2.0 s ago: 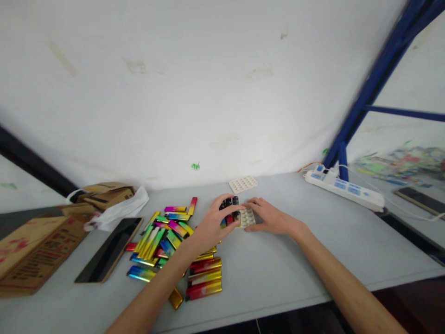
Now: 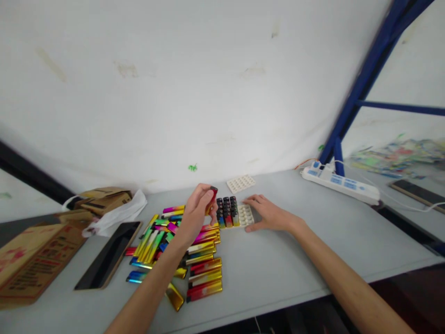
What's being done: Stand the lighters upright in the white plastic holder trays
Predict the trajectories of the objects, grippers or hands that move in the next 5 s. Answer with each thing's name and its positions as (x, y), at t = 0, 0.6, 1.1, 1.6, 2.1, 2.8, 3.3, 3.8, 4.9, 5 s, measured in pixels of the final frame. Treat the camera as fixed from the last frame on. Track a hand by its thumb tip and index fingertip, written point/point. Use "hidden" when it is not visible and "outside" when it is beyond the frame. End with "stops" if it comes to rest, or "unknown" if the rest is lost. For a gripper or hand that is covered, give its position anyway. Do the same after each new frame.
red and gold lighter: (211, 198) (241, 189) (239, 200) (238, 199) (238, 199) (238, 199) (238, 199) (238, 199) hidden hidden
pink and gold lighter: (173, 211) (173, 211) (173, 211) (174, 209) (174, 209) (193, 203) (193, 210) (194, 207) (240, 196) (238, 198)
left hand: (215, 192)/(213, 194) (244, 187)/(239, 183) (243, 200)/(245, 200) (214, 187)/(214, 187) (173, 210)/(170, 209) (196, 191)/(199, 207) (202, 206)/(195, 220) (205, 204)/(198, 215) (243, 196)/(242, 192) (241, 200)/(241, 196)
right hand: (247, 233)/(241, 204) (246, 232)/(245, 206) (245, 232)/(246, 208) (241, 228)/(244, 206) stops

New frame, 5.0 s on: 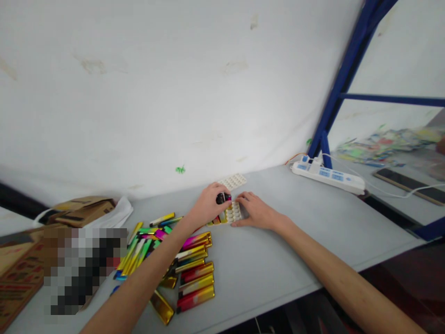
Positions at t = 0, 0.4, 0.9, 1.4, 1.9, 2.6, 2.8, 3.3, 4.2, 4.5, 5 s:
silver and gold lighter: (163, 219) (163, 219) (164, 217) (165, 214) (178, 206) (182, 214) (188, 207) (228, 204) stops
blue and gold lighter: (168, 223) (168, 223) (168, 223) (168, 223) (168, 223) (168, 223) (168, 223) (168, 223) (168, 223) (169, 208) (171, 204)
left hand: (231, 200)/(231, 196) (234, 203)/(232, 201) (193, 198)/(195, 193) (160, 218)/(156, 215) (172, 194)/(180, 205) (179, 202)/(185, 212) (191, 197)/(194, 201) (233, 206)/(236, 204) (176, 219)/(174, 214) (171, 212)/(168, 207) (173, 194)/(180, 204)

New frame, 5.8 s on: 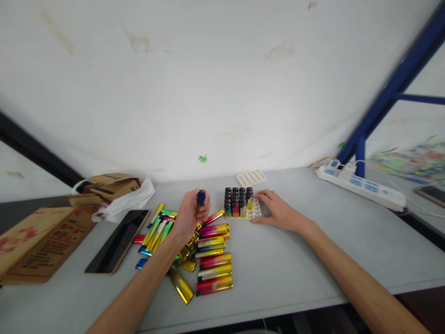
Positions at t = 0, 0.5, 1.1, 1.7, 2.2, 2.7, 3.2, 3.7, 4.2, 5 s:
blue and gold lighter: (201, 199) (247, 210) (250, 205) stops
green and gold lighter: hidden hidden hidden hidden hidden hidden (167, 215) (166, 205) (218, 186) (213, 197)
left hand: (203, 191)/(205, 203) (250, 201)/(252, 199) (252, 203)/(254, 203) (243, 188)/(246, 185) (207, 193)/(210, 185) (154, 217)/(156, 211) (171, 217)/(173, 209) (179, 203)/(174, 197) (227, 182)/(226, 184) (225, 192)/(216, 205)

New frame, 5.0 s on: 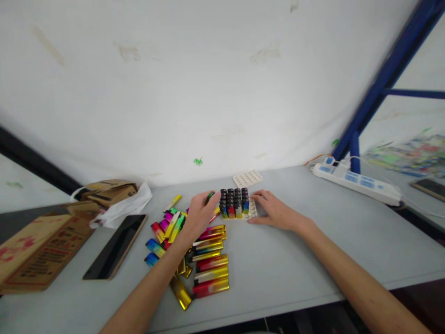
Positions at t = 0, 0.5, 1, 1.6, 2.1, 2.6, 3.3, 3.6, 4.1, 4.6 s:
green and gold lighter: (209, 199) (203, 197) (202, 196) (225, 199) (245, 207) stops
purple and gold lighter: (190, 219) (190, 219) (190, 219) (190, 219) (190, 219) (190, 219) (190, 219) (195, 214) (194, 190) (195, 200)
left hand: (219, 193)/(211, 207) (214, 193)/(207, 206) (212, 190)/(206, 203) (233, 191)/(233, 195) (253, 214)/(253, 209) (224, 197)/(225, 188) (193, 205)/(189, 212) (198, 209)/(190, 216) (201, 189)/(199, 193) (203, 196)/(204, 195)

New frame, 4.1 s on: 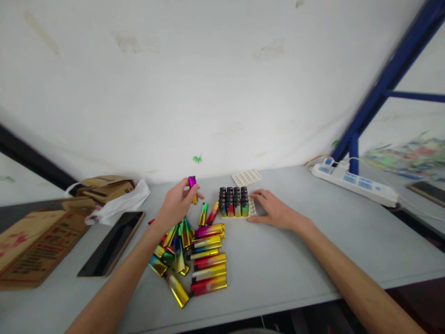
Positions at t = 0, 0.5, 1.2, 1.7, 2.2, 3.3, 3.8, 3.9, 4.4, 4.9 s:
purple and gold lighter: (193, 188) (194, 198) (193, 205) (191, 205) (189, 205) (244, 181) (257, 182) (254, 189) (252, 188) (249, 188)
left hand: (200, 188)/(197, 191) (203, 194)/(203, 193) (201, 199)/(194, 214) unknown

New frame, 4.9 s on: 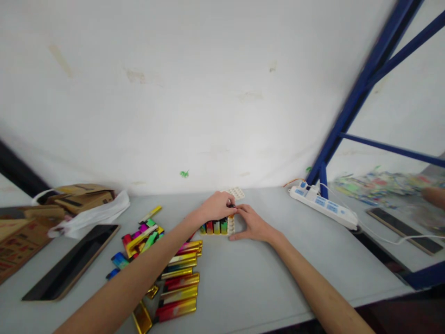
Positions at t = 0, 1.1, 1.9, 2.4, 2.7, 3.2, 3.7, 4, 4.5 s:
red and gold lighter: (177, 309) (180, 298) (179, 204) (177, 215) (177, 219) (195, 203) (232, 211) stops
left hand: (236, 210)/(234, 212) (181, 289)/(191, 281) (190, 202)/(189, 206) (178, 202)/(175, 226) (179, 207)/(177, 229) (201, 199)/(204, 208) (234, 212)/(237, 212) (235, 215)/(237, 214) (238, 213)/(239, 217)

